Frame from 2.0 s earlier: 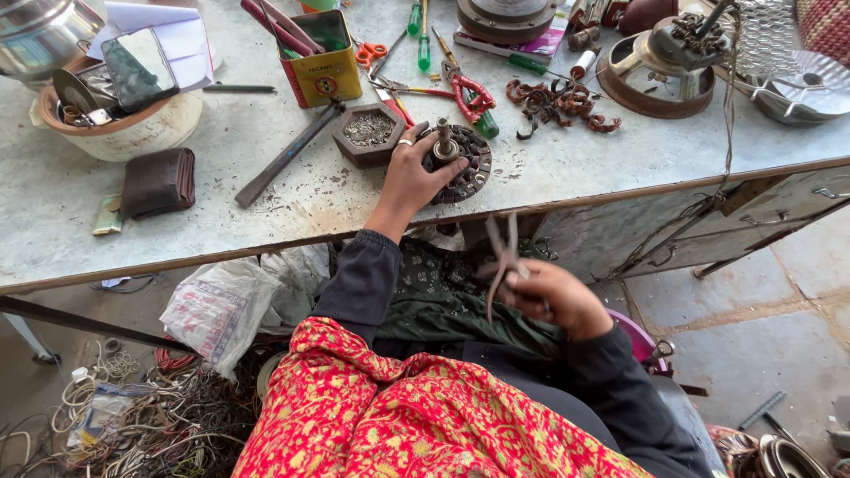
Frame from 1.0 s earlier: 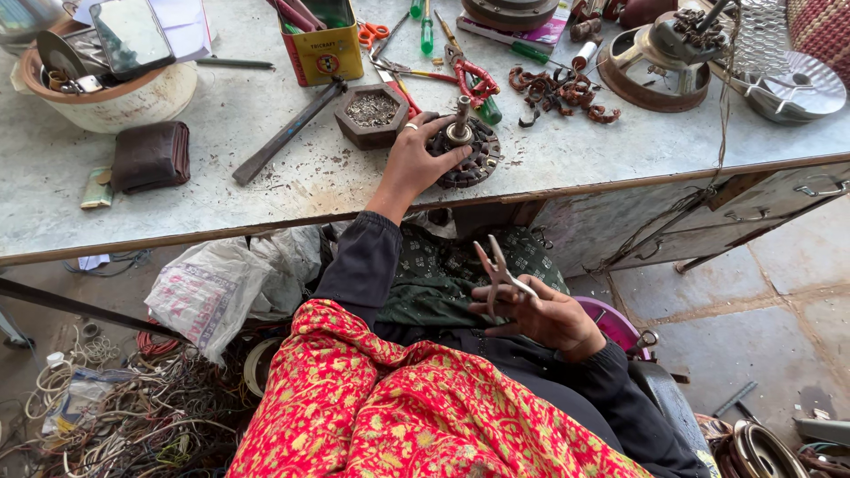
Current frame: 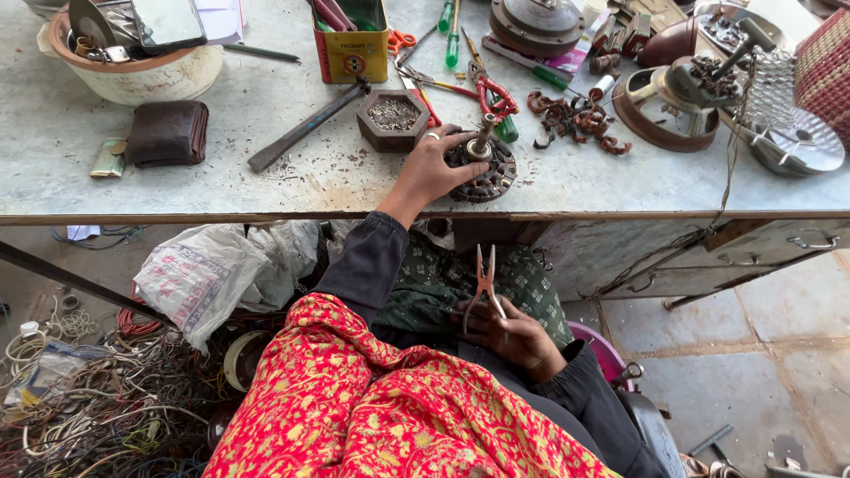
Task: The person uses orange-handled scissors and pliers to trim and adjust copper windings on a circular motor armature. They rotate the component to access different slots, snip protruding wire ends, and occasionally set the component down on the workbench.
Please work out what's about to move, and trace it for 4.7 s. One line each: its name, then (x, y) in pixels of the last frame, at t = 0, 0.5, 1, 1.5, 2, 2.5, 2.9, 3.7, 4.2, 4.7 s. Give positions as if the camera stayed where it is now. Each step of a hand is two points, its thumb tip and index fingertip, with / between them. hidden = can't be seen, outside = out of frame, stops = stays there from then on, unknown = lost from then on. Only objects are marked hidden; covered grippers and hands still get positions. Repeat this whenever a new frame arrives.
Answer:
bare metal long-nose pliers: (485, 284) (476, 289) (476, 291) (475, 293) (475, 292) (467, 293) stops
right hand: (502, 320)/(474, 289) (494, 327)/(469, 290) (493, 328)/(468, 293) (493, 329)/(469, 300) (492, 328)/(468, 302) (490, 329)/(470, 306) (486, 327)/(466, 301) (484, 329)/(468, 304) stops

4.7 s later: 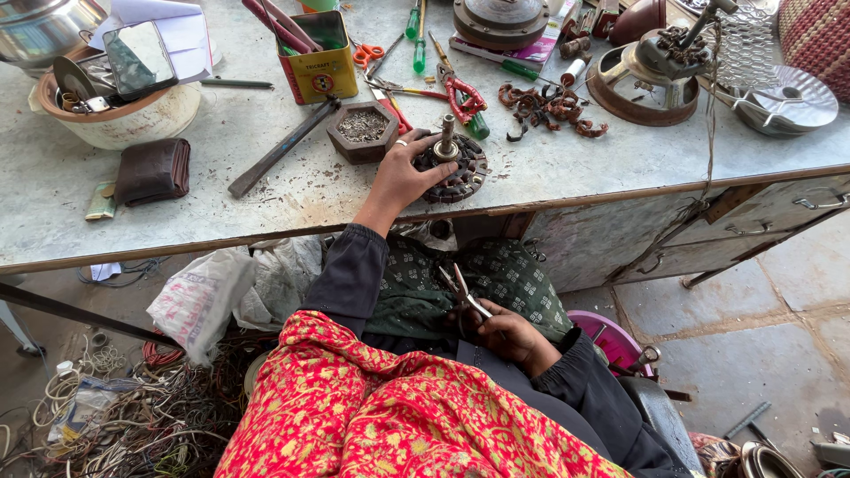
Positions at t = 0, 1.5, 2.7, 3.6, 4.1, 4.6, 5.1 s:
circular motor armature with shaft: (449, 166) (447, 165) (442, 178) (455, 182) (455, 178) (447, 175) (442, 169)
bare metal long-nose pliers: (464, 295) (461, 297) (477, 280) (493, 229) (497, 222) (483, 232) (473, 234)
left hand: (456, 170)/(443, 138) (456, 170)/(441, 137) (467, 171)/(441, 127) (483, 170)/(453, 164) (479, 162)/(454, 156) (473, 151)/(455, 145) (461, 142)/(453, 142)
right hand: (485, 331)/(466, 307) (483, 331)/(465, 310) (498, 323)/(479, 298) (516, 259)/(490, 253) (516, 235)/(502, 245) (494, 248)/(485, 260) (489, 258)/(469, 260)

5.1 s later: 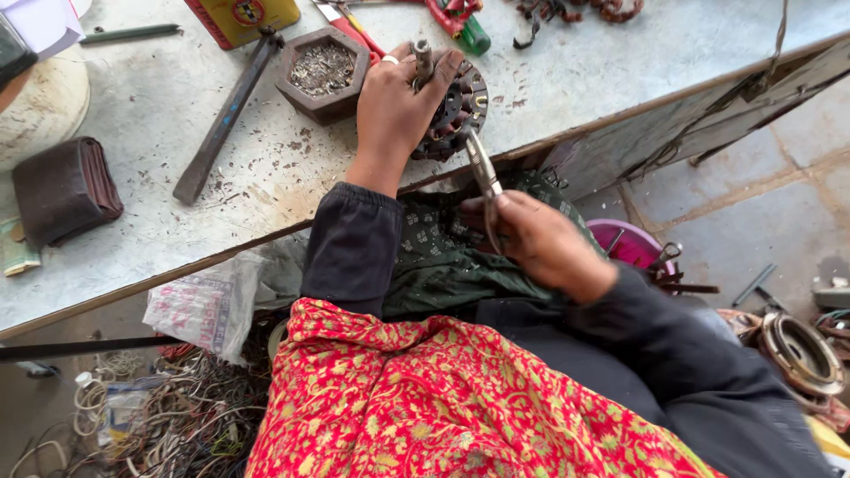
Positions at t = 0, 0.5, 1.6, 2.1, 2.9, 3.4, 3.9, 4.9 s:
circular motor armature with shaft: (437, 105) (440, 109) (452, 106) (448, 96) (434, 85) (309, 73) (87, 184) (363, 89)
bare metal long-nose pliers: (487, 179) (490, 167) (504, 150) (505, 135) (556, 14) (571, 56) (571, 44) (567, 34)
left hand: (459, 63)/(443, 61) (476, 89)/(445, 64) (449, 66)/(444, 93) (445, 46)/(439, 61) (432, 45)/(434, 49) (250, 77)/(272, 25) (67, 254)/(37, 189) (321, 55)/(324, 20)
right hand: (512, 207)/(487, 212) (499, 183)/(489, 202) (514, 166)/(501, 202) (509, 162)/(499, 195) (558, 27)/(551, 38) (583, 44)/(556, 65) (583, 47)/(555, 65) (573, 30)/(581, 60)

